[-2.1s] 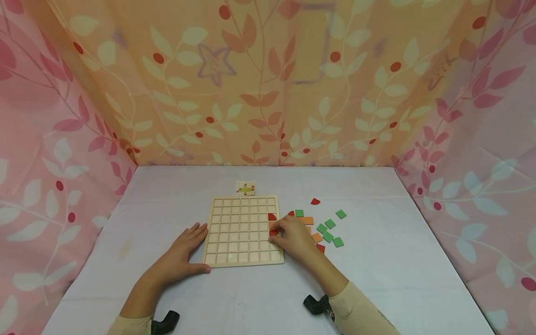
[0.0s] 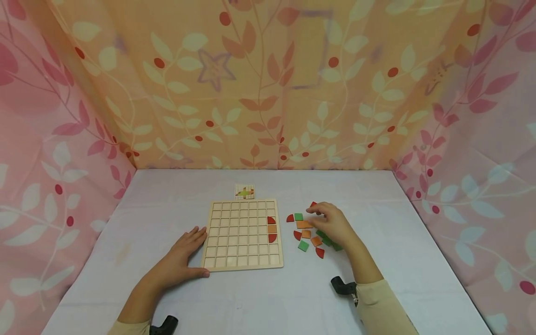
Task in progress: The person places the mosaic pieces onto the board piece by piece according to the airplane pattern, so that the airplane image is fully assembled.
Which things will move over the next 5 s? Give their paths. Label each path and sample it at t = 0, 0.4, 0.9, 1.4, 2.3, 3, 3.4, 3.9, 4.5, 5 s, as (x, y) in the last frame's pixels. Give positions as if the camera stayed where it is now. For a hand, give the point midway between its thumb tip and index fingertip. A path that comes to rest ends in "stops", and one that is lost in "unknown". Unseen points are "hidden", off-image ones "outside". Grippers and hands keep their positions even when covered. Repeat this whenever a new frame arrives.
orange square tile: (308, 224) (308, 224) (307, 225) (308, 224) (308, 221) (290, 221) (276, 222) (265, 228) stops
right hand: (307, 217) (307, 223) (306, 225) (305, 225) (305, 222) (287, 223) (273, 223) (262, 227) (258, 229) (258, 231)

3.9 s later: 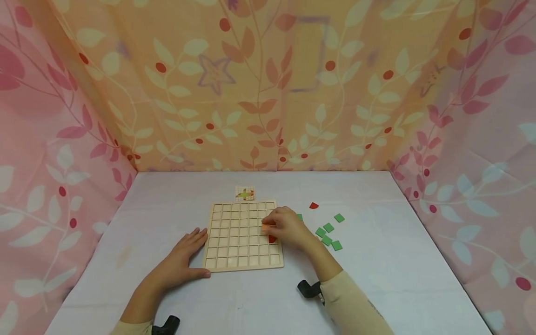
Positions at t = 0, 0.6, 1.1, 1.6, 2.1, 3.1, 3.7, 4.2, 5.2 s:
right hand: (262, 228) (259, 230) (258, 231) (258, 232) (265, 227) (296, 224) (300, 227) (298, 227) (296, 228)

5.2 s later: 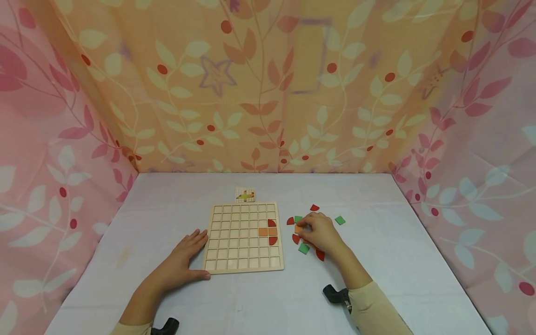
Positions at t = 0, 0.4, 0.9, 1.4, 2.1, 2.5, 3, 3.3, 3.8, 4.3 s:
orange square tile: (299, 229) (298, 230) (298, 227) (291, 224) (271, 230) (266, 235) (265, 239) stops
right hand: (296, 231) (296, 231) (296, 229) (288, 225) (268, 231) (264, 238) (262, 240) stops

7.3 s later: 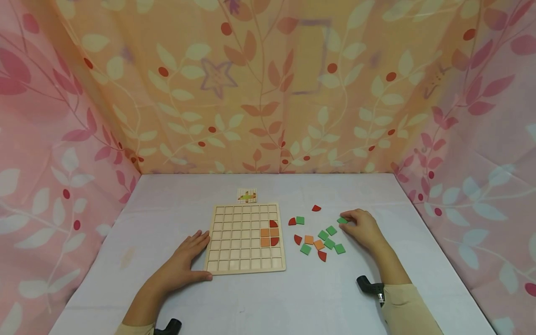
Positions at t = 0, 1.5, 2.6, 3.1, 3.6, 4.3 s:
green square tile: (343, 221) (319, 213) (270, 223) (257, 230) (255, 232) (255, 233)
right hand: (342, 221) (318, 213) (268, 224) (254, 230) (251, 232) (250, 235)

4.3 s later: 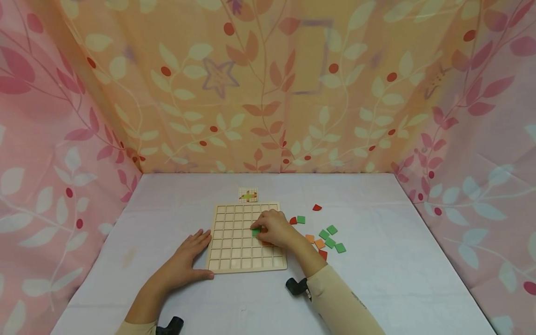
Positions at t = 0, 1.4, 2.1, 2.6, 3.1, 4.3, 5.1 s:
green square tile: (340, 248) (340, 248) (340, 248) (340, 248) (340, 248) (341, 250) (335, 234)
right hand: (252, 234) (290, 223) (336, 234) (340, 244) (338, 249) (339, 253) (335, 238)

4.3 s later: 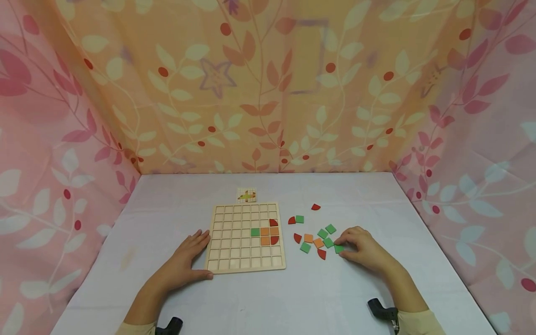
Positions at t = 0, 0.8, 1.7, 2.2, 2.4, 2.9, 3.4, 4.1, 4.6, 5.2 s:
green square tile: (339, 248) (333, 233) (296, 221) (275, 226) (269, 228) (258, 236) (256, 240) stops
right hand: (338, 252) (333, 237) (292, 224) (272, 228) (265, 230) (255, 238) (252, 242) (251, 244) (251, 245) (258, 237)

